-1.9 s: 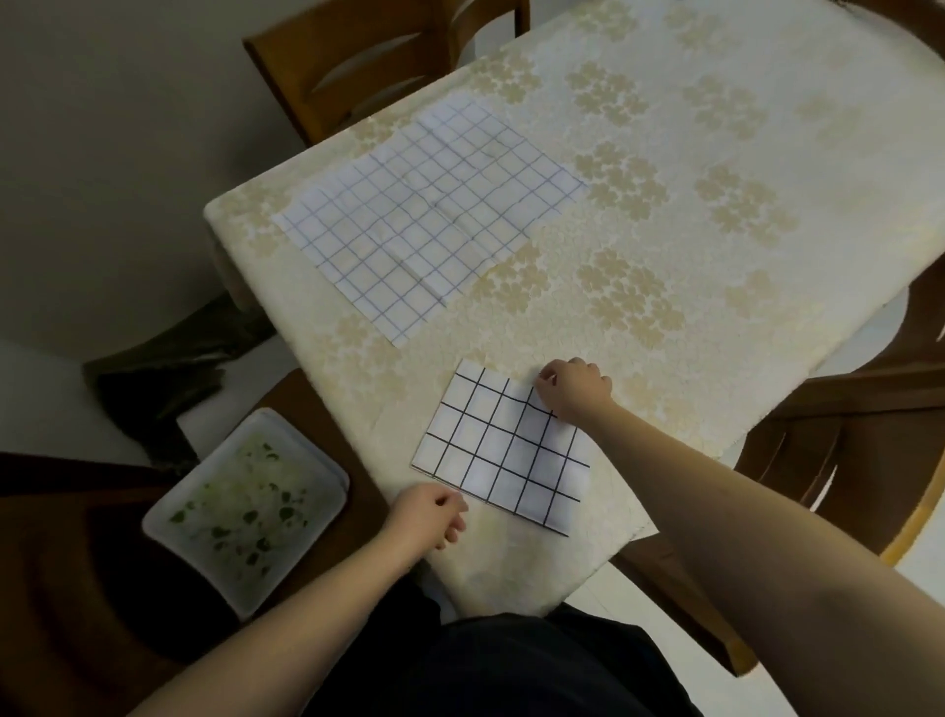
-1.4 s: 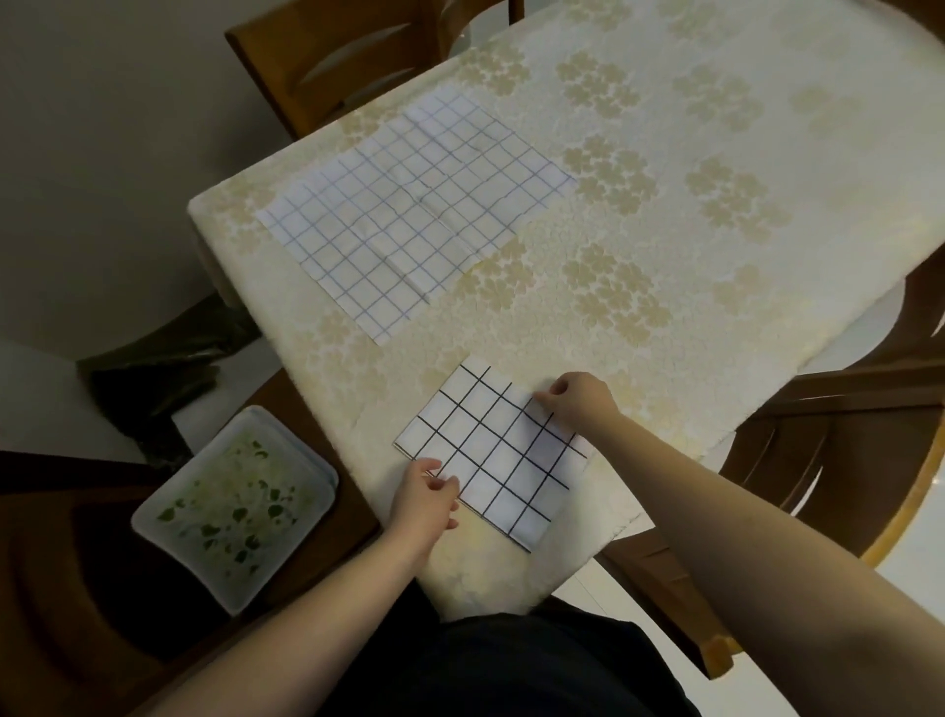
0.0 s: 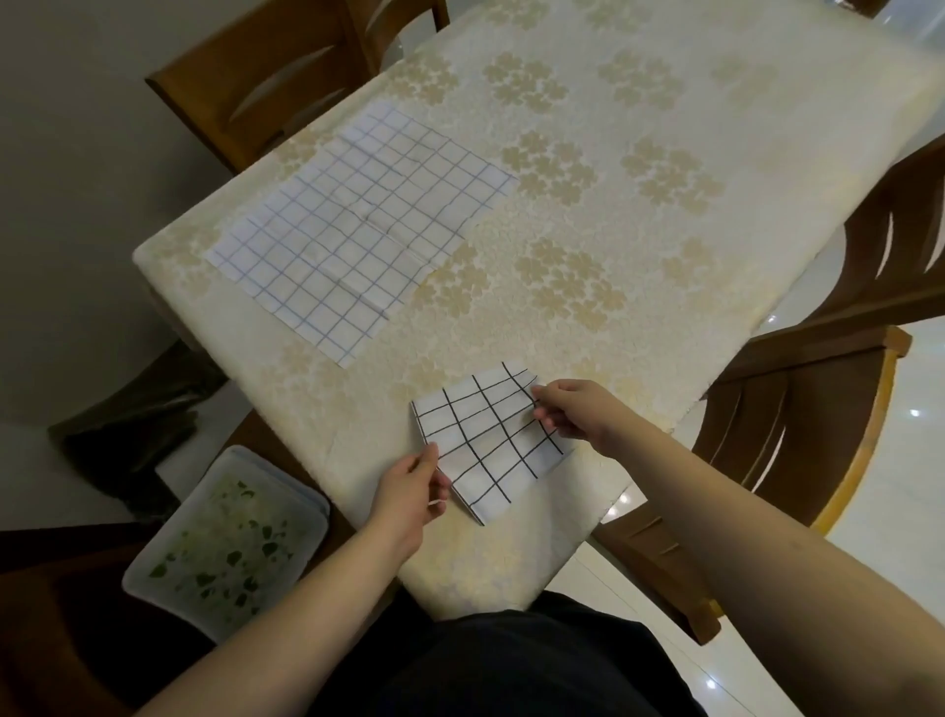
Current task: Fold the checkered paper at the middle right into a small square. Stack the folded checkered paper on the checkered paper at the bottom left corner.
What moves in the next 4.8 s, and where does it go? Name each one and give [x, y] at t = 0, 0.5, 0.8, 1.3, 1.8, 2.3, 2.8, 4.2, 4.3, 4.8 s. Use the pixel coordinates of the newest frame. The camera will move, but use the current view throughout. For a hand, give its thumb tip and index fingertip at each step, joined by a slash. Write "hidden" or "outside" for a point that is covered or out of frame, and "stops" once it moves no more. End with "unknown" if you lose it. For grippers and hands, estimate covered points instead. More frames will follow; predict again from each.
small folded checkered paper: [492, 439] [482, 371] [479, 443] [472, 442] [476, 446] [438, 466] [461, 576] outside outside outside
left hand: [436, 446]/[444, 466] [412, 379]/[411, 386] [421, 458]/[410, 440] [421, 441]/[420, 441] [417, 442]/[417, 436] [373, 460]/[383, 448] [397, 514]/[402, 512] outside outside outside
right hand: [531, 387]/[535, 405] [535, 395]/[543, 411] [529, 492]/[545, 485] [462, 466]/[478, 422] [526, 460]/[557, 422] [479, 474]/[477, 473] [519, 614]/[516, 596] outside outside outside

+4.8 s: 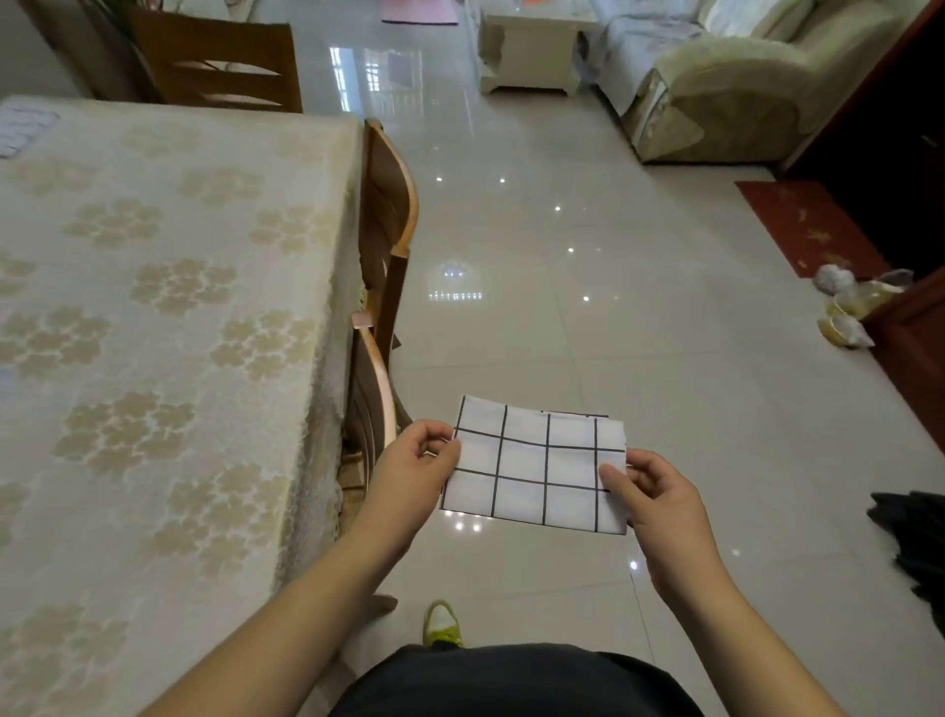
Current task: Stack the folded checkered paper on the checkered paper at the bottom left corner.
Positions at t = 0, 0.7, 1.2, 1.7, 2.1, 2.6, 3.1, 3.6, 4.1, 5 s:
small folded checkered paper: [534, 466] [552, 308] [555, 223] [493, 133] [483, 107] [492, 59] [449, 31] outside outside outside
left hand: [458, 441]/[460, 434] [491, 297]/[493, 294] [500, 219]/[501, 221] [448, 126]/[449, 134] [440, 103]/[442, 106] [456, 56]/[457, 60] [416, 38]/[415, 34] outside outside outside
right hand: [605, 468]/[604, 461] [601, 302]/[600, 297] [598, 213]/[594, 213] [532, 124]/[530, 128] [518, 101]/[516, 102] [520, 55]/[520, 53] [472, 21]/[470, 24] outside outside outside

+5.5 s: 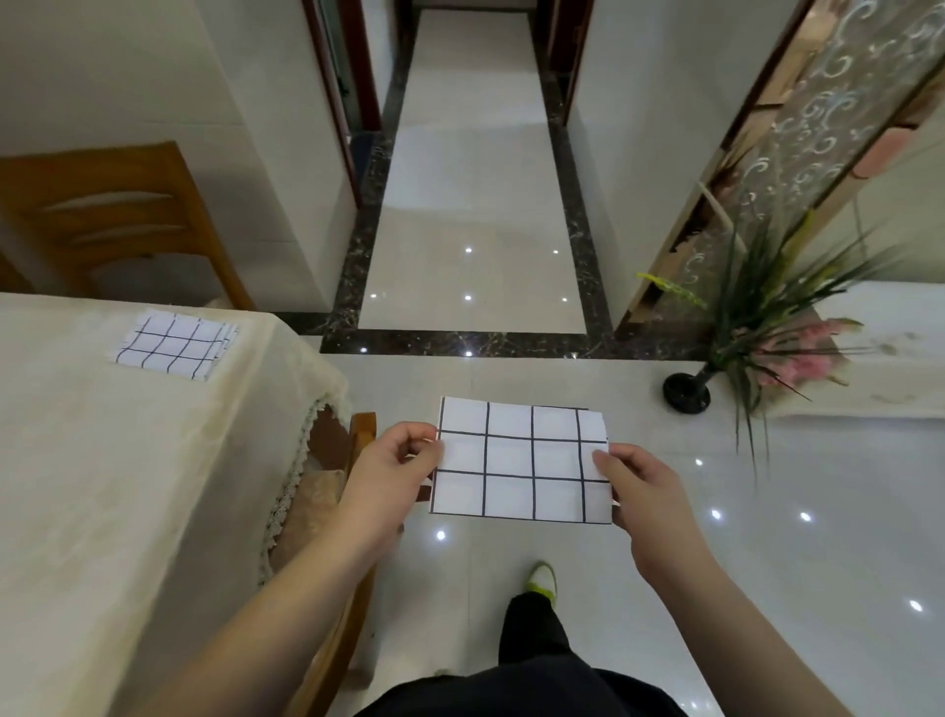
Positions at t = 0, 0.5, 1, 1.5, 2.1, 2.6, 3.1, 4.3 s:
small folded checkered paper: [521, 460] [519, 329] [433, 261] [360, 216] [304, 183] [233, 232] [194, 278] [181, 353]
left hand: [441, 442]/[444, 432] [453, 320]/[459, 321] [372, 252]/[380, 252] [300, 212]/[307, 210] [262, 183]/[269, 189] [202, 243]/[209, 244] [192, 300]/[195, 299] [210, 353]/[214, 357]
right hand: [594, 456]/[586, 455] [582, 293]/[579, 296] [479, 223]/[475, 224] [394, 172]/[392, 174] [317, 129]/[313, 133] [224, 174]/[222, 183] [149, 228]/[150, 233] [119, 338]/[120, 339]

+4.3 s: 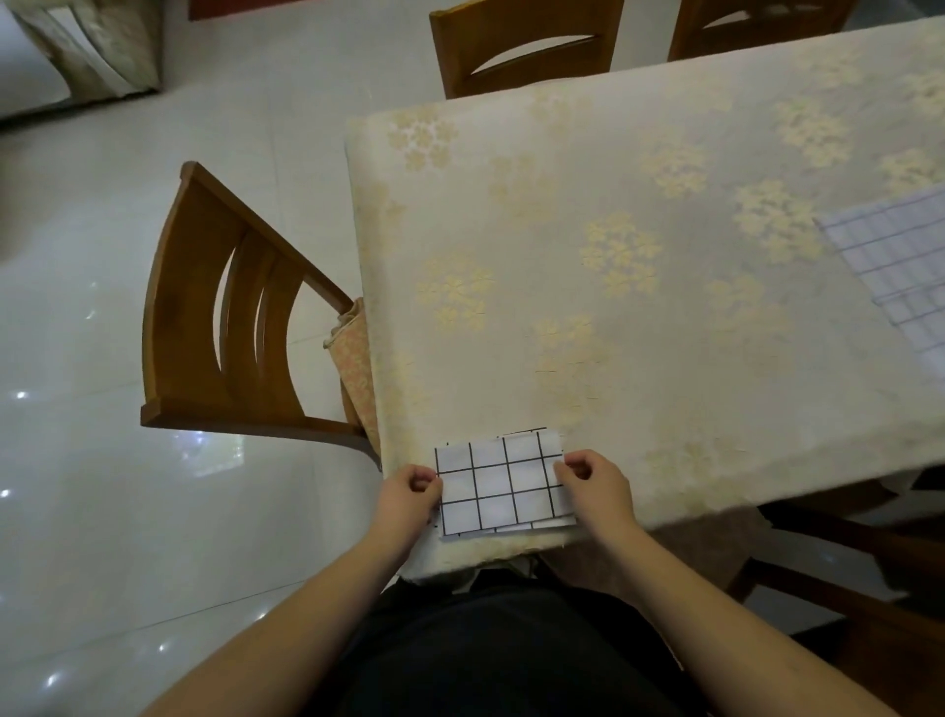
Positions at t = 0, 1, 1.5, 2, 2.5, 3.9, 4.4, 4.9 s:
small folded checkered paper: [502, 482] [496, 485] [490, 484] [523, 476] [523, 476] hidden hidden hidden
left hand: [436, 478]/[436, 479] [477, 512]/[460, 453] [476, 516]/[454, 440] [365, 489]/[351, 435] outside outside outside outside
right hand: [558, 461]/[561, 462] [500, 499]/[520, 445] [499, 496]/[518, 440] [400, 478]/[409, 421] outside/[18, 554] outside outside outside/[40, 109]

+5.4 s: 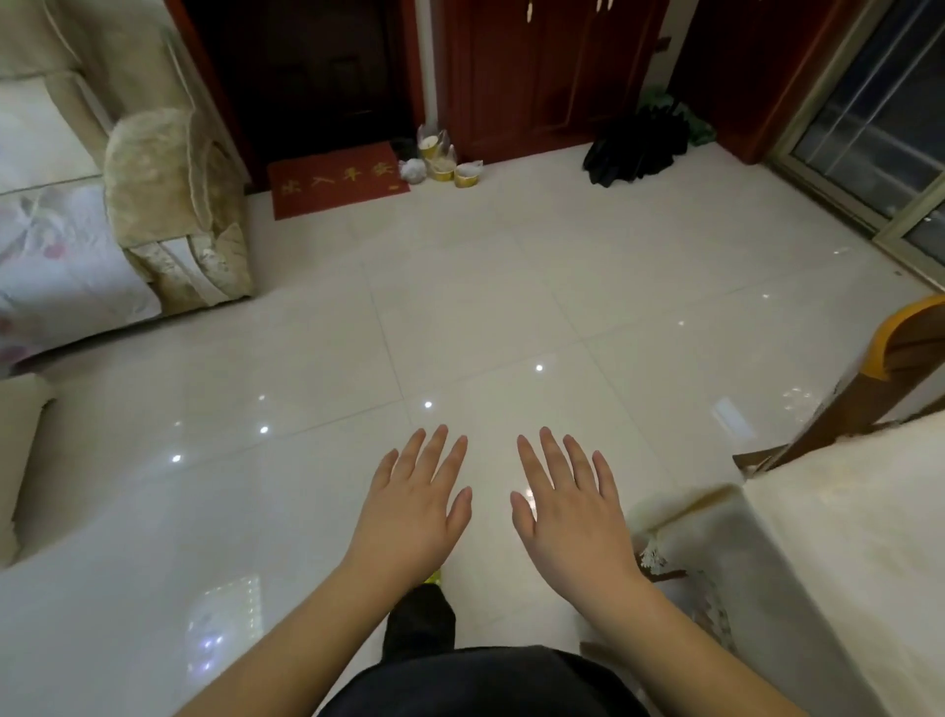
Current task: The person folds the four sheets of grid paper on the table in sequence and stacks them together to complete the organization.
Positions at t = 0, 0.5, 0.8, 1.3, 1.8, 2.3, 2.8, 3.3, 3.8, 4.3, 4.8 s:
left hand: [471, 482]/[463, 434] [480, 298]/[488, 283] [547, 247]/[558, 236] [704, 167]/[706, 167] [777, 103]/[786, 108] [889, 42]/[908, 54] outside outside outside outside outside
right hand: [520, 497]/[533, 459] [519, 303]/[540, 283] [577, 262]/[599, 250] [732, 194]/[748, 197] [790, 142]/[810, 141] [903, 89]/[923, 96] outside outside outside outside outside

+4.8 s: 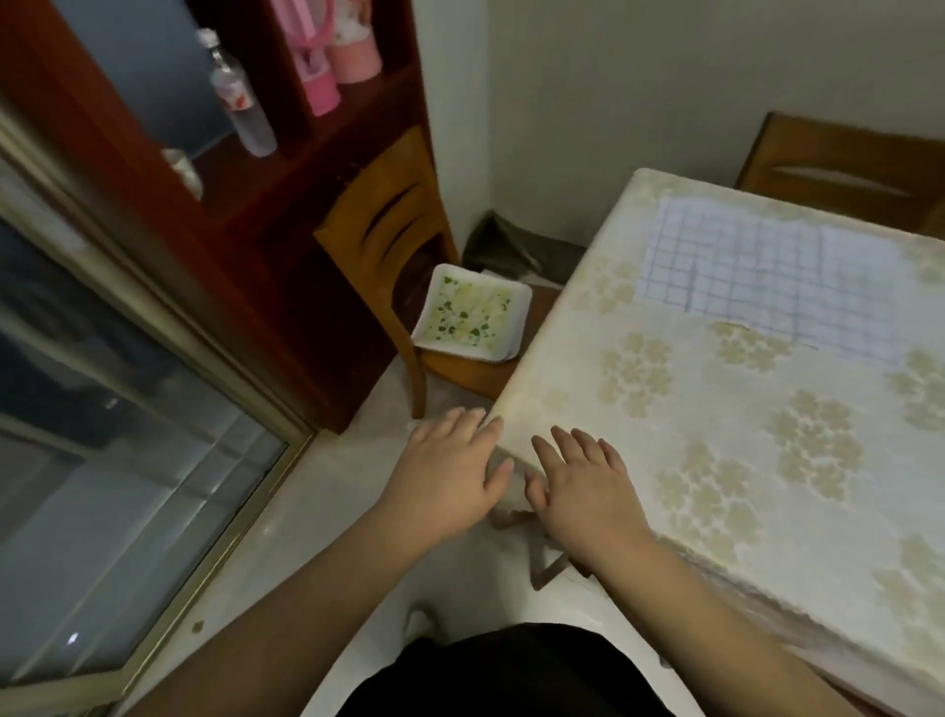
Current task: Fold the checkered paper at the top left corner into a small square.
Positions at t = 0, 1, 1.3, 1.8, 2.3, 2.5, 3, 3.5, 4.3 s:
large checkered paper sheet: [768, 275] [768, 275] [768, 275] [768, 275] [757, 277] [737, 292] [678, 364] [679, 369] [655, 367]
left hand: [513, 456]/[503, 410] [558, 281]/[581, 262] [611, 272]/[631, 256] [638, 288]/[651, 275] [636, 290]/[650, 277] [628, 310]/[646, 298] [565, 371]/[594, 368] [570, 355]/[603, 352] [516, 345]/[537, 350]
right hand: [529, 466]/[532, 429] [570, 312]/[608, 301] [625, 310]/[660, 301] [668, 326]/[689, 317] [672, 324]/[689, 316] [664, 352]/[680, 347] [621, 445]/[646, 450] [580, 410]/[614, 411] [544, 459]/[547, 437]

